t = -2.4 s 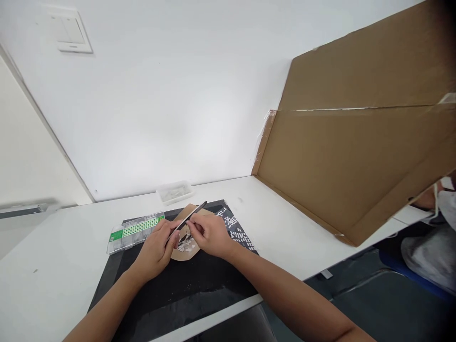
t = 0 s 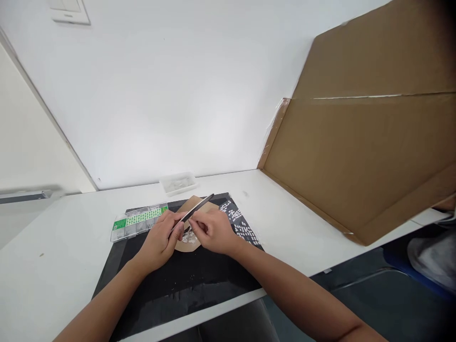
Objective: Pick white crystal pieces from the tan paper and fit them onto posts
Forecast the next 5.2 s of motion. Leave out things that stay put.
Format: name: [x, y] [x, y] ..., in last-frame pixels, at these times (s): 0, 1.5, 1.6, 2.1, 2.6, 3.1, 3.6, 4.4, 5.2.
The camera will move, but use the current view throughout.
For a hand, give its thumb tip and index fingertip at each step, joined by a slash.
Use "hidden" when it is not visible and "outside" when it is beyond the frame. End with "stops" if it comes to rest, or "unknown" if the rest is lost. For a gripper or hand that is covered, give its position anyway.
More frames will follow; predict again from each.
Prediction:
small clear nail tip: [190, 219] [203, 205] [202, 206] [202, 205] [200, 206] [199, 209] [202, 205] [199, 210] [200, 209]
right hand: [194, 220]/[203, 228] [204, 207]/[211, 217] stops

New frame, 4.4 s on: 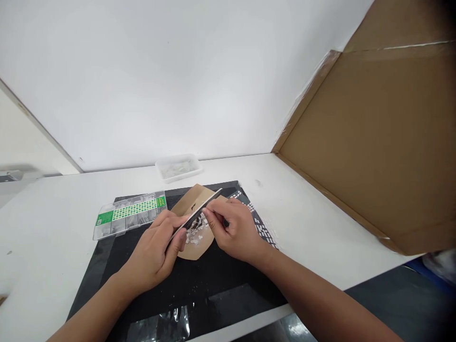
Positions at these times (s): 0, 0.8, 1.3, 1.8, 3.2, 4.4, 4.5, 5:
dark gray nail file: [195, 216] [192, 214] [193, 213] [185, 210] [193, 223] stops
small clear nail tip: [204, 210] [205, 207] [212, 198] [213, 197] [194, 240] [191, 235] stops
left hand: [183, 234]/[195, 219] [181, 231]/[193, 216] [181, 231]/[192, 218] [176, 226]/[183, 212] [185, 240]/[198, 238] [186, 236]/[190, 242] [186, 234]/[191, 241] [190, 234]/[196, 243]
right hand: [208, 210]/[219, 224] [208, 206]/[220, 219] [211, 202]/[220, 216] [214, 198]/[215, 208] [193, 239]/[198, 240] [195, 241]/[194, 233] [196, 238]/[193, 232] [197, 239]/[194, 227]

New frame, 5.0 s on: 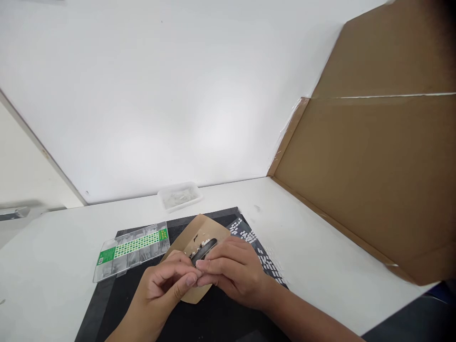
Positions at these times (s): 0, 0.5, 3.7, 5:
small clear nail tip: [198, 274] [205, 251] hidden hidden
left hand: [194, 274]/[201, 283] [189, 275]/[202, 268] unknown
right hand: [201, 279]/[198, 266] [211, 248]/[206, 252] [223, 221]/[226, 226] [225, 219]/[227, 224]

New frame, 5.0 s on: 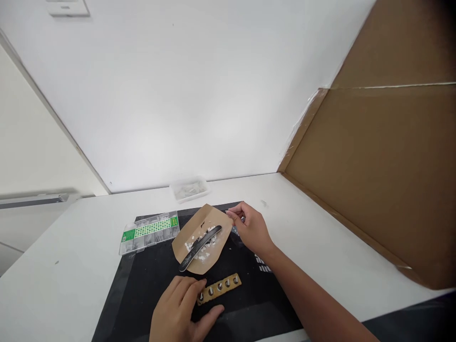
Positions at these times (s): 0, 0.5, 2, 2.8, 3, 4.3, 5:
dark gray nail file: [199, 246] [199, 246] [199, 246] [199, 246] [199, 246] [199, 246] [205, 239]
left hand: [218, 302]/[210, 283] [223, 292]/[220, 281] [221, 294]/[221, 291] [220, 297]/[220, 293] [220, 298]/[219, 290] [200, 243]/[201, 240] [203, 247]/[198, 242]
right hand: [231, 211]/[232, 215] [230, 213]/[230, 217] [228, 215]/[229, 219] [228, 215]/[229, 219] [228, 216]/[229, 219] [221, 223]/[224, 226] [221, 223]/[223, 226]

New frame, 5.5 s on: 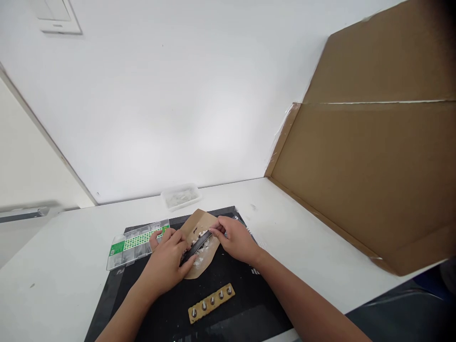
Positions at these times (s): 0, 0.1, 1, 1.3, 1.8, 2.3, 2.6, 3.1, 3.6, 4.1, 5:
dark gray nail file: [196, 247] [195, 247] [196, 249] [196, 248] [191, 238] [186, 241] [184, 242] [182, 241] [181, 240] [183, 237] [184, 235]
small clear nail tip: hidden hidden hidden hidden [211, 224] [199, 235] [199, 235] [197, 237] [202, 227] stops
left hand: [194, 255]/[190, 252] [193, 253]/[189, 251] [193, 252]/[193, 250] [192, 249]/[192, 251] [192, 247]/[196, 235] [196, 245]/[203, 252] [194, 249]/[201, 256] [193, 248]/[192, 266] [192, 250]/[191, 269] stops
right hand: [212, 229]/[215, 232] [212, 229]/[215, 232] [213, 228]/[216, 229] [214, 227]/[215, 229] [213, 227]/[215, 230] [203, 236]/[206, 241] [203, 234]/[207, 241] [203, 231]/[207, 240] stops

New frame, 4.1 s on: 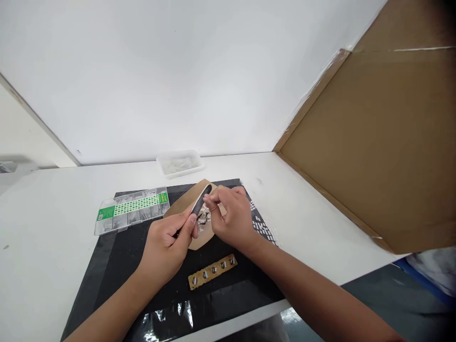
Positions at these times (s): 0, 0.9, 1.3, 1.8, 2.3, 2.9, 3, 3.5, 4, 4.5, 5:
small clear nail tip: [206, 198] [206, 197] [202, 201] [206, 193] [207, 192] [201, 205] [201, 204] [202, 207] [204, 204] [208, 200] [201, 205]
left hand: [195, 221]/[192, 242] [195, 221]/[191, 242] [195, 221]/[192, 241] [195, 223]/[191, 243] [194, 223]/[191, 243] [189, 218]/[195, 200] [188, 217]/[194, 199] [190, 217]/[194, 195] [188, 215]/[194, 199] [189, 217]/[195, 206] [193, 218]/[199, 210]
right hand: [206, 203]/[212, 213] [206, 202]/[211, 214] [205, 202]/[211, 213] [207, 199]/[210, 211] [208, 198]/[210, 210] [205, 204]/[209, 202] [205, 206]/[210, 202] [206, 208]/[209, 211] [207, 201]/[214, 202] [208, 198]/[209, 205] [206, 206]/[205, 211]

